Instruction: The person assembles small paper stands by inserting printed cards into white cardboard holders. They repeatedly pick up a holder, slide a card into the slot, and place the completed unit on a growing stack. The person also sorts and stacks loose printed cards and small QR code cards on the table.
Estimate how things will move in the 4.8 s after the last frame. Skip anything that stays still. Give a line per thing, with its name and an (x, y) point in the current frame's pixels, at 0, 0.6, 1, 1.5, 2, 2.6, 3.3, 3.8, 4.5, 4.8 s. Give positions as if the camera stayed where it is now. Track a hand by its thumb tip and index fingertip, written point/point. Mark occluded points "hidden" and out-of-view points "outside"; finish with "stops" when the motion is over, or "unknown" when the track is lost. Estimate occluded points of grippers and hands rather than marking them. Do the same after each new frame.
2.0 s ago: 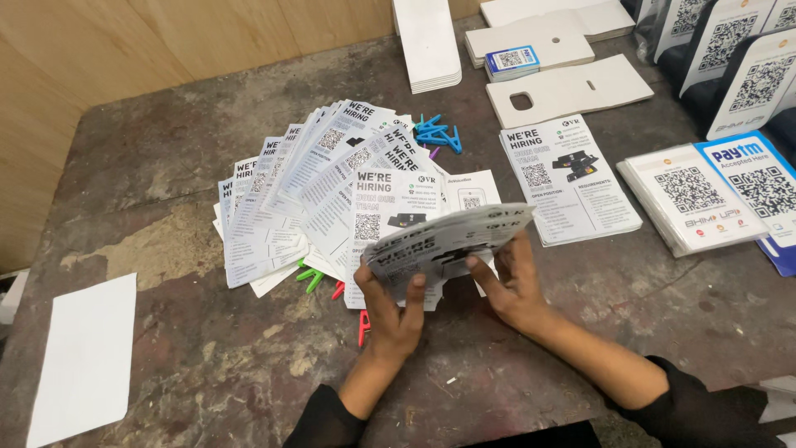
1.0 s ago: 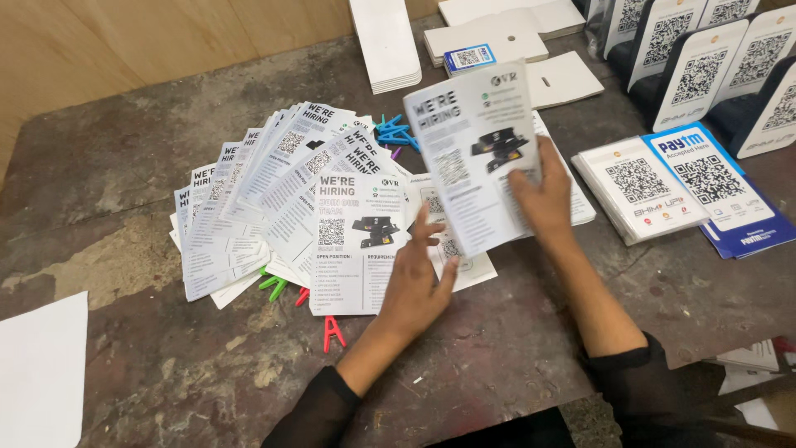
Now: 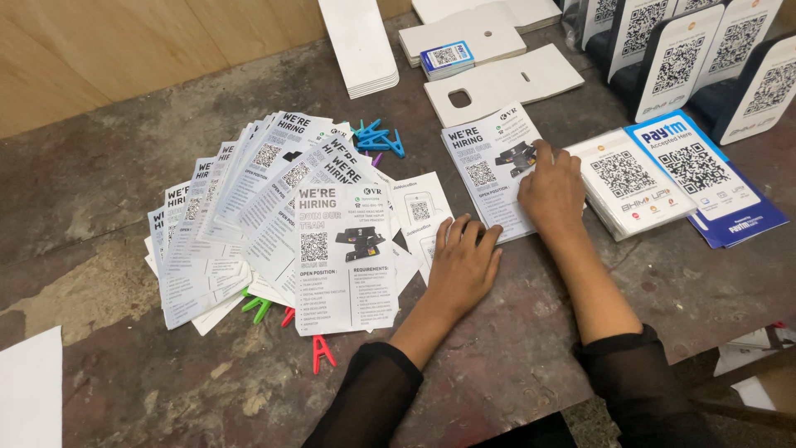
bunch of small white QR cards: (423, 220) (423, 220) (423, 220) (438, 240) (444, 244) (451, 214) (441, 216) (447, 209) (448, 215) (454, 217)
hiring flyer: (346, 258) (346, 258) (346, 258) (343, 250) (345, 283) (342, 286) (342, 286) (342, 286) (330, 296) (287, 284)
few overlapping hiring flyers: (296, 203) (296, 203) (296, 203) (296, 203) (296, 203) (296, 203) (296, 203) (296, 203) (296, 203) (289, 219)
left hand: (498, 252)/(498, 228) (500, 251)/(495, 217) (492, 237)/(472, 198) (421, 204)/(392, 176) (419, 210)/(408, 186) (432, 224)/(394, 179) (423, 217)/(416, 203) (438, 229)/(415, 196) (393, 297)/(387, 235) (338, 276)/(352, 225)
right hand: (532, 177)/(541, 142) (526, 173)/(535, 149) (522, 166)/(530, 142) (432, 271)/(434, 207) (428, 258)/(442, 178) (449, 210)/(460, 179) (433, 223)/(463, 164) (445, 223)/(455, 190) (449, 207)/(452, 187) (451, 206)/(456, 184)

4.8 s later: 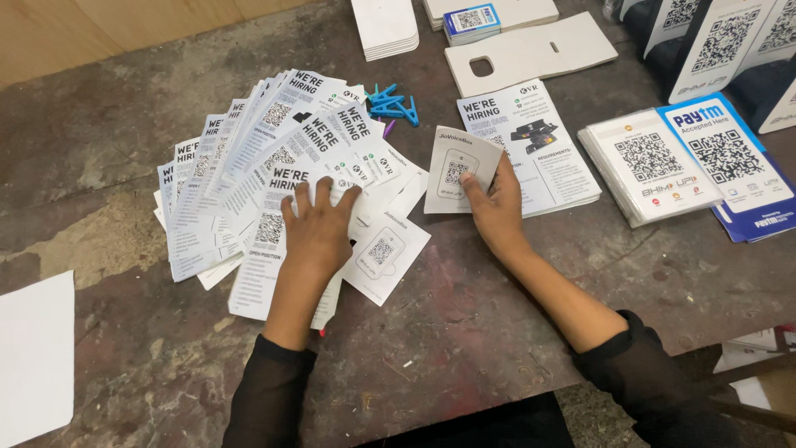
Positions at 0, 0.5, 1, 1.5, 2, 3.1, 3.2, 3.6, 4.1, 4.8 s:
bunch of small white QR cards: (460, 172) (467, 166) (462, 183) (452, 194) (438, 193) (441, 186) (434, 184) (425, 182) (443, 190) (440, 193)
few small white QR cards: (383, 253) (382, 261) (396, 253) (412, 193) (408, 125) hidden hidden hidden hidden hidden
left hand: (344, 240)/(361, 191) (392, 265)/(387, 220) (401, 245)/(400, 219) (416, 178)/(428, 167) (401, 192)/(409, 173) (417, 211)/(393, 153) (417, 208)/(387, 150) (396, 195)/(380, 148) (409, 194)/(418, 163) (408, 182)/(418, 176)
right hand: (464, 176)/(470, 153) (470, 171)/(475, 150) (463, 184)/(460, 165) (456, 190)/(452, 172) (448, 190)/(452, 177) (454, 193)/(455, 168) (449, 199)/(453, 186) (441, 210)/(447, 199) (458, 194)/(465, 189) (452, 197)/(451, 178)

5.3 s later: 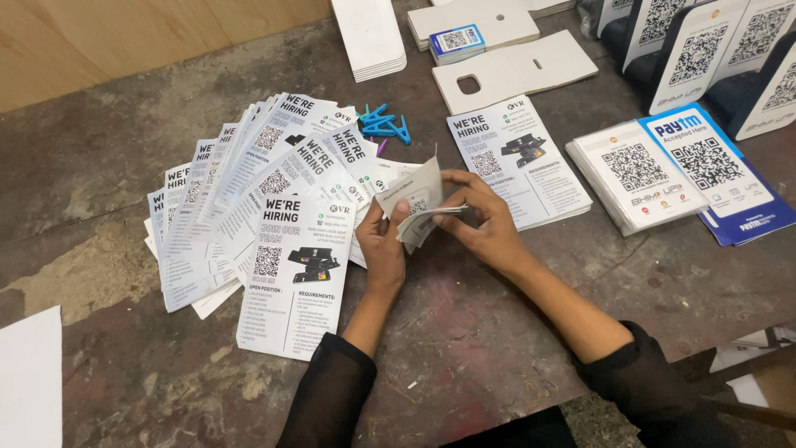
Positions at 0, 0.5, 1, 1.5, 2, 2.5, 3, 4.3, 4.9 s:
bunch of small white QR cards: (420, 209) (443, 204) (445, 223) (439, 209) (421, 204) (449, 200) (445, 199) (434, 202) (518, 102)
left hand: (401, 205)/(402, 189) (390, 204)/(403, 192) (403, 217)/(416, 203) (405, 214)/(411, 195) (403, 213)/(396, 183) (417, 209)/(409, 182) (406, 211)/(395, 178) (421, 207)/(406, 193) (477, 170)/(464, 147)
right hand: (439, 221)/(442, 215) (455, 201)/(453, 189) (465, 215)/(449, 199) (456, 199)/(452, 181) (447, 219)/(444, 207) (468, 195)/(458, 179) (456, 194)/(456, 174) (433, 221)/(463, 172) (501, 141)/(536, 89)

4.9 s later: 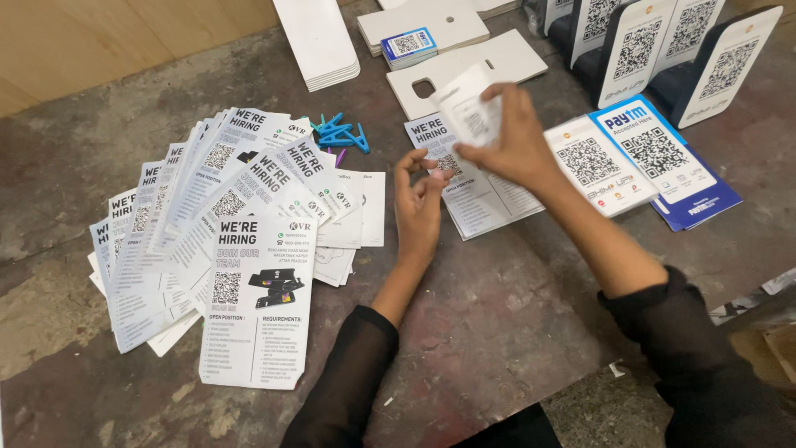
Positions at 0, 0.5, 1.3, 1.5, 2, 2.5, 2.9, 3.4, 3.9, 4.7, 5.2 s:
bunch of small white QR cards: (473, 112) (530, 96) (535, 103) (531, 104) stops
bunch of white Jio logo cards: (361, 208) (361, 208) (361, 208) (361, 208) (361, 208) (361, 208) (338, 217) (315, 203) (302, 185) (321, 204) (355, 235)
few overlapping hiring flyers: (246, 213) (246, 213) (246, 213) (246, 213) (246, 213) (229, 236) (218, 233) (217, 230) (213, 228) (209, 235) (219, 237)
left hand: (441, 179)/(426, 157) (445, 190)/(427, 158) (447, 195)/(431, 159) (448, 195)/(431, 159) (449, 193)/(435, 156) (330, 230)/(302, 195) (266, 212)/(259, 209) (241, 210)/(244, 216) (227, 215)/(235, 220) (244, 212)/(244, 214) (349, 221)/(325, 205)
right hand: (463, 148)/(492, 94) (515, 118)/(547, 80) (561, 120)/(527, 78) (562, 113)/(523, 80) (523, 111)/(487, 65) (362, 216)/(359, 173) (349, 209)/(359, 181) (328, 173)/(337, 164) (315, 160)/(309, 146) (317, 211)/(291, 209) (395, 250)/(378, 224)

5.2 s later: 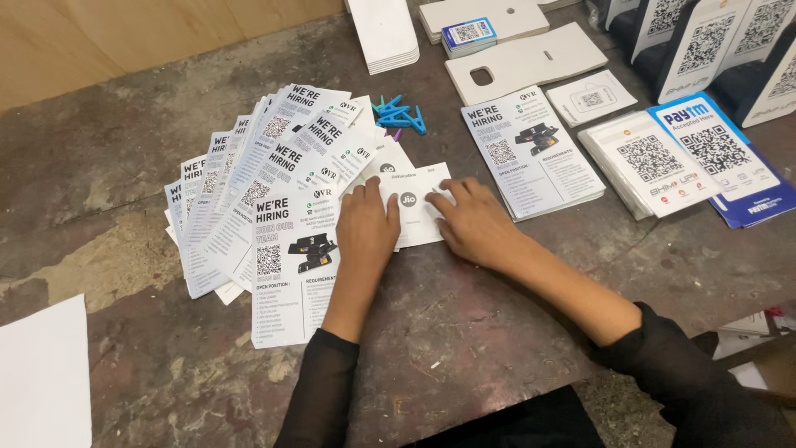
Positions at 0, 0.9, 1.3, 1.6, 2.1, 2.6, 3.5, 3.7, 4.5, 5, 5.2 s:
bunch of white Jio logo cards: (410, 203) (426, 187) (455, 179) (446, 202) (435, 210) (442, 206) (442, 213) (441, 210) (440, 192) (463, 180) (486, 166)
left hand: (397, 195)/(375, 178) (421, 185)/(377, 150) (447, 190)/(411, 149) (453, 213)/(405, 177) (457, 220)/(415, 199) (433, 211)/(420, 207) (436, 220)/(410, 194) (421, 217)/(418, 196) (425, 212)/(417, 199) (429, 209)/(444, 183) (467, 195)/(490, 168)
right hand: (440, 226)/(426, 199) (450, 217)/(445, 199) (467, 194)/(480, 155) (456, 209)/(465, 172) (451, 220)/(452, 190) (451, 215)/(459, 183) (449, 224)/(450, 192) (448, 217)/(451, 195) (445, 223)/(470, 163) (493, 195)/(508, 146) (531, 172)/(515, 162)

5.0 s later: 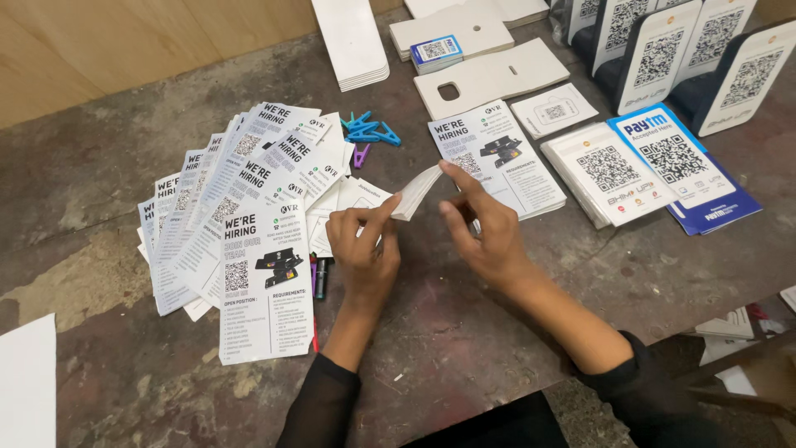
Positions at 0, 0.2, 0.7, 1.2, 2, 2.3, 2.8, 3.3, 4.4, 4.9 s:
bunch of white Jio logo cards: (418, 192) (442, 179) (532, 94) (550, 86) (565, 100) (560, 101) (553, 102) (546, 107) stops
left hand: (388, 220)/(398, 195) (422, 207)/(441, 180) (458, 181)/(464, 152) (443, 182)/(449, 155) (442, 181)/(446, 154) (443, 181)/(449, 154) (443, 181)/(449, 154) (443, 181)/(449, 153) (447, 184)/(452, 152) (372, 198)/(376, 181)
right hand: (447, 205)/(457, 159) (481, 183)/(469, 173) (554, 101)/(548, 97) (553, 104)/(553, 97) (532, 125)/(529, 120) (527, 126)/(528, 120) (523, 124)/(530, 110) (530, 135)/(564, 76) (528, 129)/(572, 70) (398, 197)/(387, 168)

